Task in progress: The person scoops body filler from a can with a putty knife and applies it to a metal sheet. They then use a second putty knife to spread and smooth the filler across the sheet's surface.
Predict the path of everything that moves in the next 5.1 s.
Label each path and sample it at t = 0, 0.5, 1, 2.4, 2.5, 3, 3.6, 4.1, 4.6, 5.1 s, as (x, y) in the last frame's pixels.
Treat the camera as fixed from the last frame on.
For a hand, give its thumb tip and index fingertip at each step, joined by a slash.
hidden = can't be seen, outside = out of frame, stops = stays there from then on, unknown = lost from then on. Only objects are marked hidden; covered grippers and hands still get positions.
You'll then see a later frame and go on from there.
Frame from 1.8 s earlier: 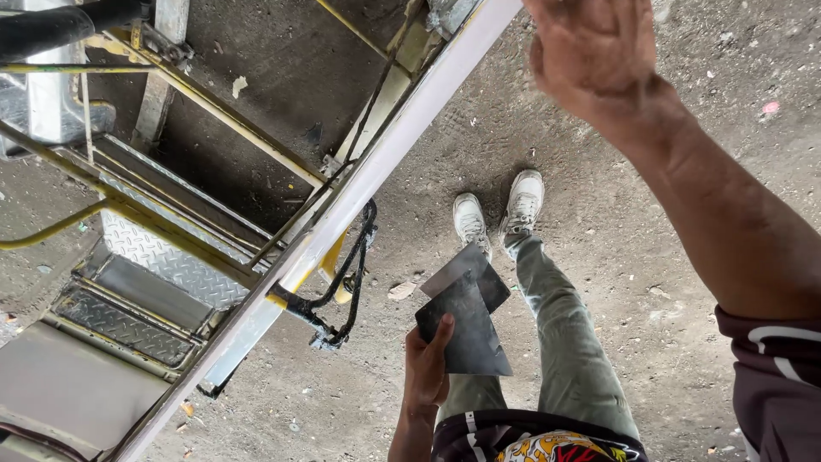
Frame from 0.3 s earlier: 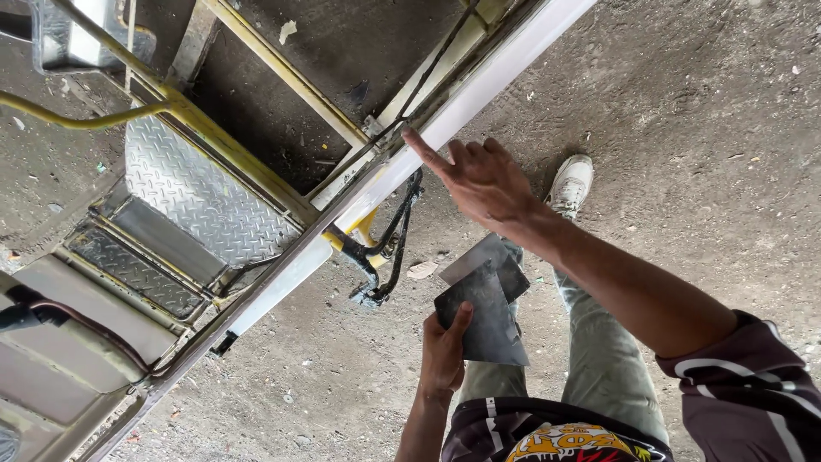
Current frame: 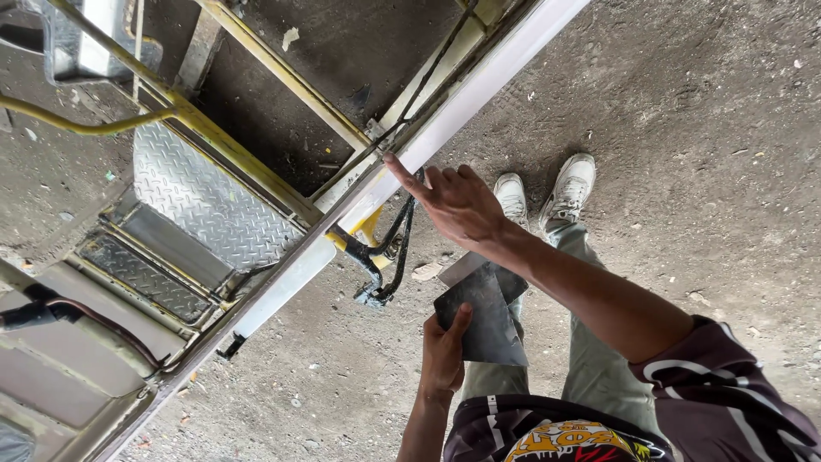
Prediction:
large gray metal putty knife blade: (481, 320) (489, 315) (467, 311) (438, 320) stops
small gray metal putty knife blade: (484, 266) (497, 256) (482, 254) (457, 265) (459, 264) (461, 264) (460, 264) (463, 265) (461, 269) (458, 272)
left hand: (465, 306)/(475, 305) (472, 301)/(481, 302) (452, 294)/(456, 294) (427, 303)/(428, 308) (428, 301)/(430, 308) (432, 301)/(430, 313) (433, 301)/(438, 305) (434, 303)/(439, 308) (434, 304)/(441, 304) (433, 306)/(437, 314)
right hand: (429, 185)/(390, 158) (523, 122)/(584, 32) (510, 80)/outside unknown

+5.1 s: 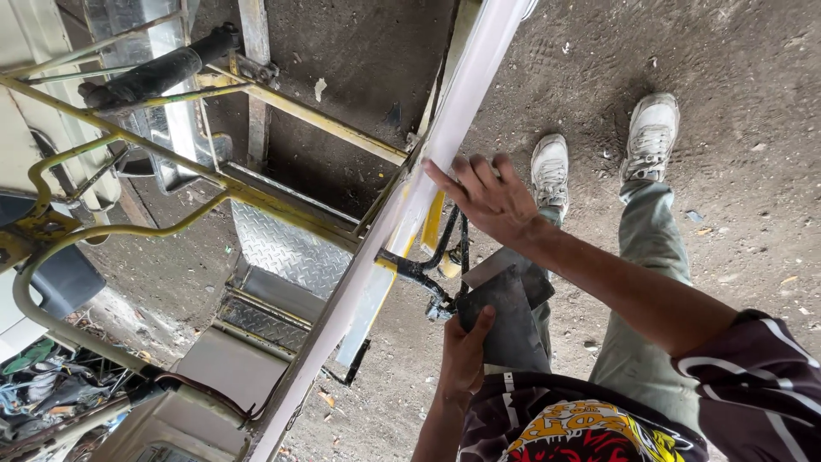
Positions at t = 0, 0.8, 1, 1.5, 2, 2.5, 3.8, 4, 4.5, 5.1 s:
large gray metal putty knife blade: (504, 325) (508, 329) (508, 328) (507, 325) (511, 320) (535, 274) outside outside outside outside
small gray metal putty knife blade: (509, 267) (511, 275) (511, 276) (510, 271) (516, 257) (536, 200) outside outside outside hidden
left hand: (490, 309)/(498, 316) (494, 312)/(503, 317) (493, 310)/(501, 313) (491, 309)/(499, 309) (495, 304)/(500, 311) (509, 262)/(512, 251) outside outside outside outside
right hand: (466, 178)/(429, 163) (453, 196)/(405, 183) (456, 208)/(409, 198) (452, 196)/(408, 186) (509, 77)/(449, 73) (615, 80)/outside unknown

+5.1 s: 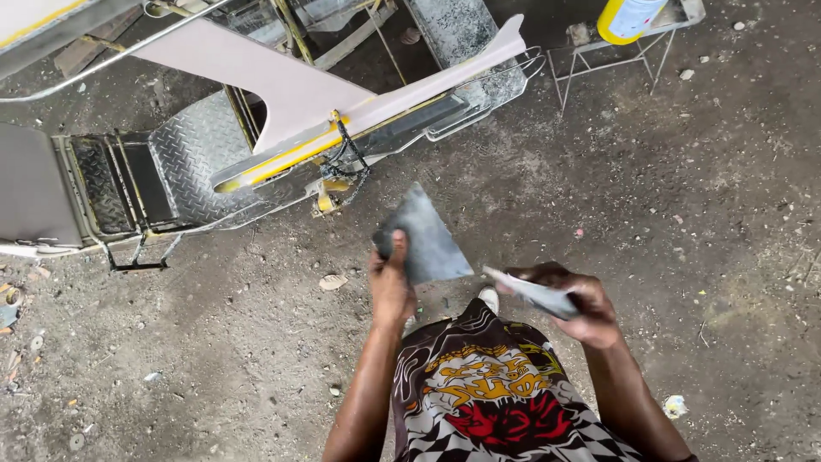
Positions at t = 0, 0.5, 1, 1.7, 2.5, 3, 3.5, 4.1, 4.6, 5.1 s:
large gray metal putty knife blade: (422, 240) (458, 260) (501, 255) (443, 224) (507, 235) (495, 190) (452, 135) (445, 92) (446, 101) (453, 148)
small gray metal putty knife blade: (535, 293) (512, 294) (527, 273) (569, 290) (561, 228) (548, 238) (513, 154) (459, 53) (455, 72) (452, 125)
left hand: (405, 236)/(411, 233) (444, 258)/(451, 262) (496, 258)/(494, 234) (428, 224)/(434, 229) (494, 235)/(494, 238) (493, 195)/(488, 190) (438, 122)/(444, 131) (432, 75)/(438, 90) (431, 85)/(440, 97) (442, 140)/(448, 149)
right hand: (578, 325)/(553, 300) (508, 335)/(502, 306) (514, 303)/(508, 272) (610, 276)/(562, 261) (552, 263)/(547, 232) (541, 272)/(530, 245) (499, 182)/(492, 154) (488, 95)/(487, 67) (484, 120)/(468, 96) (483, 87)/(478, 60)

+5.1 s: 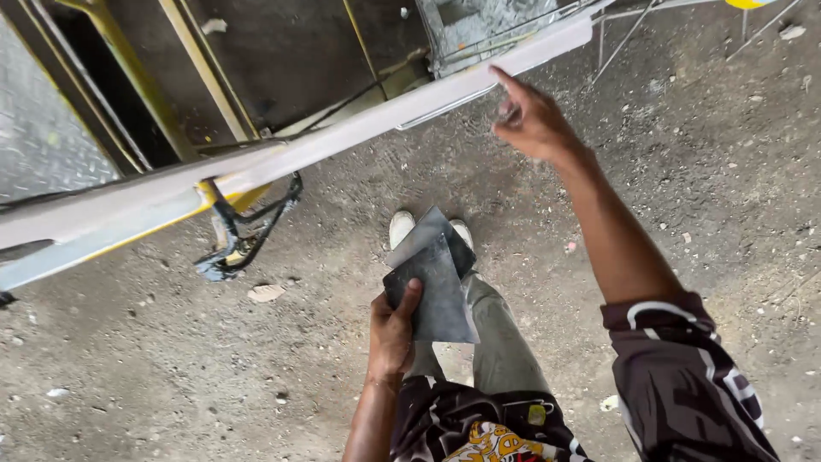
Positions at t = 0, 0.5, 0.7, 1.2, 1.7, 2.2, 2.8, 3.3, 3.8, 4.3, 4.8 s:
large gray metal putty knife blade: (432, 296) (427, 303) (428, 305) (421, 308) stops
small gray metal putty knife blade: (434, 236) (425, 253) (424, 253) (418, 256) (416, 258) (415, 259) stops
left hand: (415, 284)/(423, 285) (411, 292)/(422, 295) (411, 293)/(422, 300) (405, 297)/(415, 305) stops
right hand: (497, 133)/(497, 68) (492, 110)/(473, 59) (502, 98)/(481, 48) (475, 129)/(484, 64) (439, 126)/(481, 73) (469, 116)/(484, 65) (468, 120)/(462, 69) (484, 122)/(489, 68) (491, 113)/(481, 79) (472, 123)/(461, 86) (516, 107)/(511, 68)

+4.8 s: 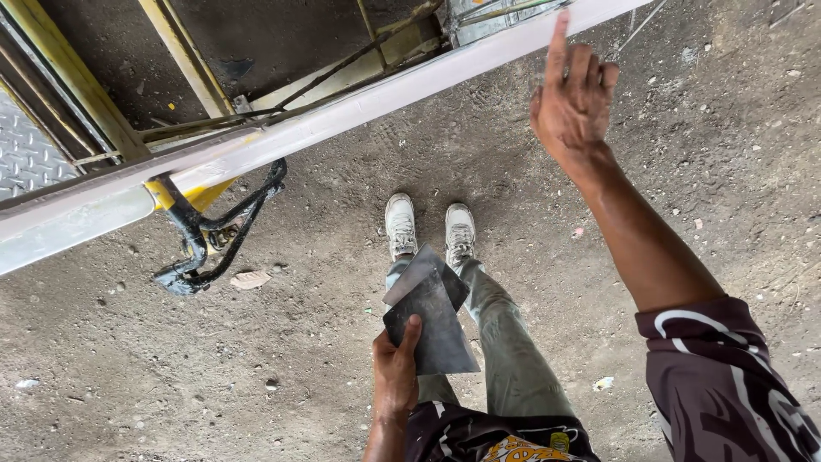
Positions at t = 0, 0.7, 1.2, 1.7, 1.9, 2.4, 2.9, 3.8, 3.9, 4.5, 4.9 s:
left hand: (414, 319)/(425, 324) (412, 320)/(422, 324) (410, 321)/(420, 326) (413, 322)/(423, 327) (412, 321)/(421, 333) (409, 320)/(420, 327) (413, 321)/(424, 326) (412, 316)/(417, 329) (410, 317)/(414, 329) (406, 318)/(408, 335) (405, 316)/(404, 338)
right hand: (553, 80)/(560, 29) (556, 81)/(553, 12) (561, 70)/(552, 26) (495, 96)/(482, 37) (527, 87)/(520, 17) (519, 89)/(517, 43) (511, 90)/(503, 51) (462, 89)/(537, 30) (440, 93)/(522, 35) (501, 87)/(563, 22) (445, 126)/(466, 58)

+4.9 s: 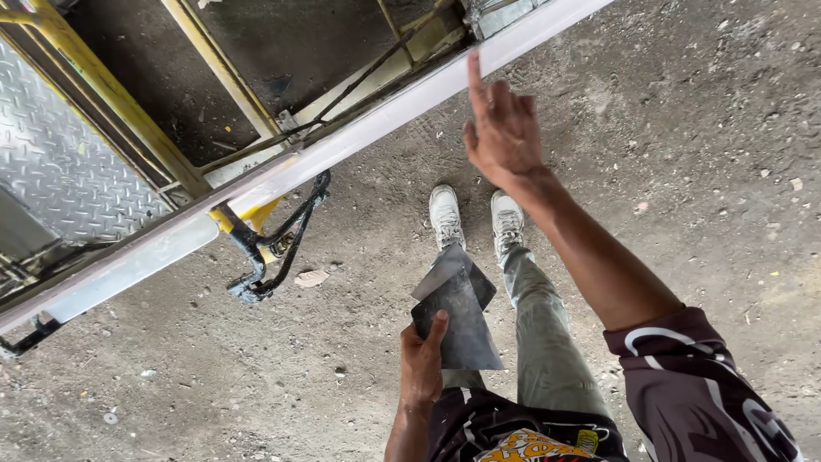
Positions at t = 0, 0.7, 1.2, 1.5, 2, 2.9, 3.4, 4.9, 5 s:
large gray metal putty knife blade: (457, 326) (431, 334) (411, 348) (398, 362) outside outside outside outside outside
small gray metal putty knife blade: (455, 271) (432, 279) (395, 298) (387, 311) outside outside outside outside outside
left hand: (443, 314)/(444, 335) (419, 322)/(419, 343) (399, 335)/(406, 339) (374, 358)/(387, 344) outside outside outside outside outside
right hand: (469, 124)/(479, 56) (378, 145)/(454, 70) (311, 187)/(377, 118) (383, 286)/(377, 213) outside outside outside outside outside

